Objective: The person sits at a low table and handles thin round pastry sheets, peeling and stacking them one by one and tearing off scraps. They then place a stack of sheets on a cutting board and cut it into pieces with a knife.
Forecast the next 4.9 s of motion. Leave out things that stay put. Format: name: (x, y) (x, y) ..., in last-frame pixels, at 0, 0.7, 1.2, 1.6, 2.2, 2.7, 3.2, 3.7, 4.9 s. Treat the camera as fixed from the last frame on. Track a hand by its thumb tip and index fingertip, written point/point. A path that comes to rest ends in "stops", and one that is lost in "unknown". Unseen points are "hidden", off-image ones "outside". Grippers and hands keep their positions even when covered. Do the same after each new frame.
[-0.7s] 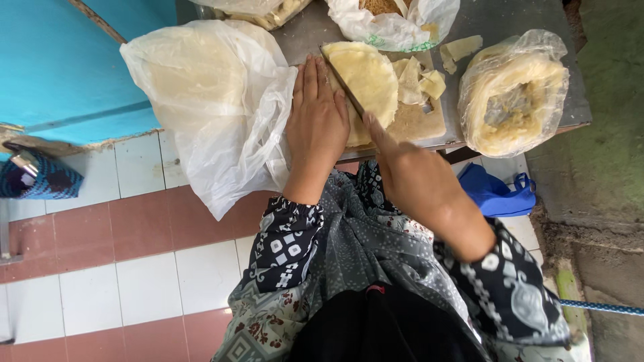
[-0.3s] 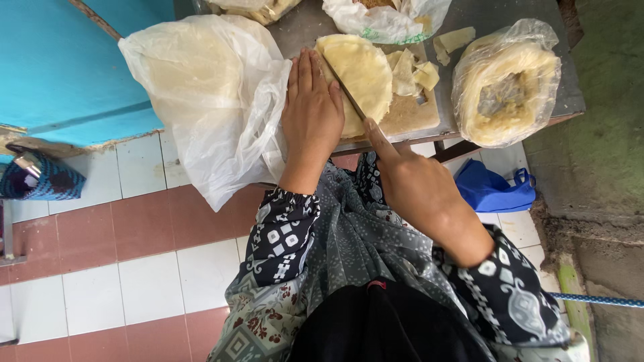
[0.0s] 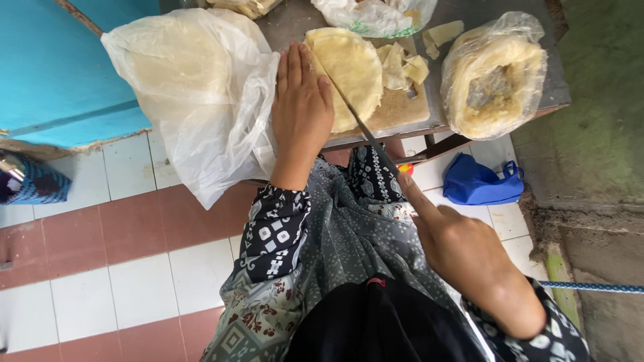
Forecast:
kitchen knife with green handle: (378, 151) (379, 66) (383, 65) (379, 66) (347, 86) (331, 91) (333, 92) (329, 90) (327, 88)
half-round stack of pastry sheets: (338, 109) (338, 109) (312, 96) (316, 93) (317, 108) (326, 103) stops
left hand: (321, 77)/(300, 46) (308, 50)/(290, 50) (313, 62)/(282, 52) (320, 65)/(314, 42) (297, 88)/(270, 62) (295, 88)/(294, 82) (309, 93)/(291, 69) (321, 98)/(297, 72) (320, 100)/(295, 73)
right hand: (417, 221)/(405, 169) (382, 124)/(400, 78) (381, 123)/(402, 82) (379, 122)/(396, 81) (367, 134)/(364, 83) (370, 135)/(348, 92) (375, 137)/(352, 92) (362, 128)/(338, 84) (375, 138)/(352, 96)

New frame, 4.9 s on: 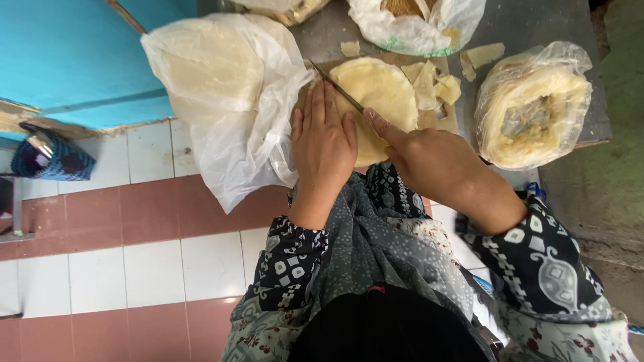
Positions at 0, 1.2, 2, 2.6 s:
kitchen knife with green handle: (357, 106) (426, 180) (533, 159) (566, 22)
half-round stack of pastry sheets: (364, 139) (352, 128) (318, 189) (304, 205)
left hand: (348, 115)/(326, 85) (335, 112)/(315, 99) (281, 163)/(278, 130) (278, 201)/(280, 174)
right hand: (401, 160)/(382, 115) (457, 241)/(443, 190) (520, 193)/(550, 147) (580, 36)/outside

